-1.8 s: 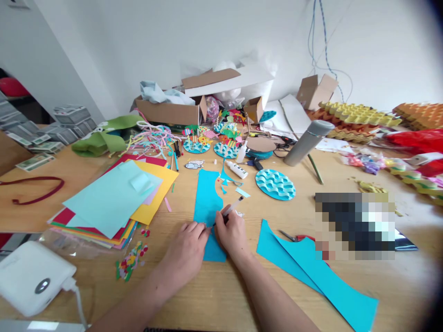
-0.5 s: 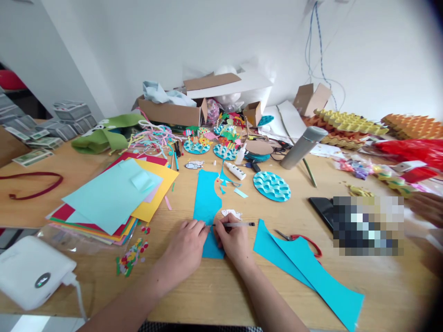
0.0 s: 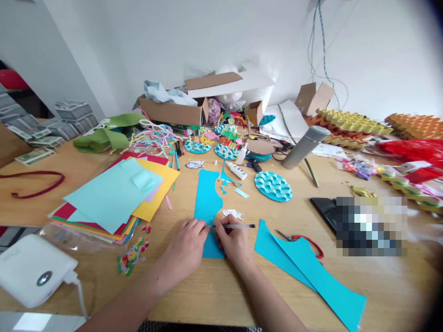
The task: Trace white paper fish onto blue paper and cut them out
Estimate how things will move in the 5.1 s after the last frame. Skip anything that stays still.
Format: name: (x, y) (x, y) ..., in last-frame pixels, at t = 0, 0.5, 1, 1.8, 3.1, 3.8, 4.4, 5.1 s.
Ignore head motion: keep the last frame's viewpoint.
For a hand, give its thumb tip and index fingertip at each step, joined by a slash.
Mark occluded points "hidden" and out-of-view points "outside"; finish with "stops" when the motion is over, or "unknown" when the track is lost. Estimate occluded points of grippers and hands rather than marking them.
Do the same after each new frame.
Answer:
clear pen with black ends: (233, 226) (231, 227) (231, 227) (232, 225) (233, 234) (220, 238) stops
left hand: (202, 238)/(211, 232) (202, 237)/(211, 231) (201, 238)/(211, 232) (200, 240)/(210, 233) (201, 228)/(210, 234) (200, 228)/(204, 239) (202, 228)/(206, 237) (202, 228)/(207, 237)
right hand: (217, 221)/(221, 230) (215, 223)/(218, 232) (215, 223)/(219, 232) (216, 222)/(220, 232) (215, 230)/(219, 236) (205, 234)/(203, 235) (208, 233)/(207, 239) (209, 233)/(210, 240)

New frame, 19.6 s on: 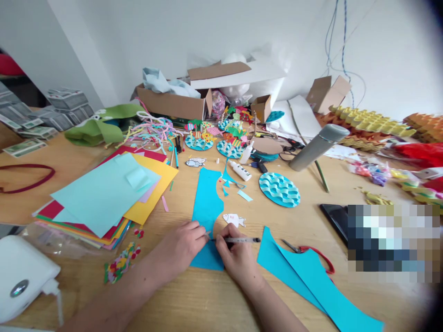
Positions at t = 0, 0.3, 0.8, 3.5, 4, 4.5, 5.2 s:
clear pen with black ends: (235, 240) (236, 239) (236, 240) hidden hidden hidden (225, 210)
left hand: (204, 243)/(209, 243) (203, 243)/(210, 243) (203, 244)/(210, 243) (204, 246)/(204, 246) (204, 246)/(203, 246) (201, 246)/(208, 245) (209, 256)/(204, 245)

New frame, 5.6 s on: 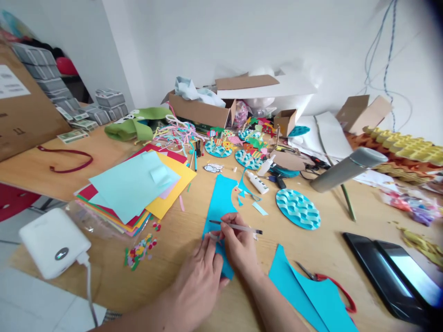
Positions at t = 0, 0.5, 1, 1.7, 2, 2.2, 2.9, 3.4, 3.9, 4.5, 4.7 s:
clear pen with black ends: (236, 227) (231, 230) (230, 225) (219, 220) (217, 221) (217, 222) (217, 222) (219, 220) stops
left hand: (224, 276)/(218, 252) (226, 273)/(218, 267) (221, 276)/(214, 268) (221, 276)/(216, 268) (221, 276)/(215, 271) (220, 275)/(216, 268) (219, 275)/(215, 266) (218, 274)/(215, 267) (222, 272)/(217, 262) (225, 272)/(219, 253) (225, 273)/(219, 252)
right hand: (221, 221)/(223, 222) (216, 224)/(216, 226) (214, 224)/(216, 227) (209, 222)/(211, 231) (209, 224)/(210, 231) (208, 224)/(209, 231) (209, 225)/(208, 234) (210, 224)/(211, 233) stops

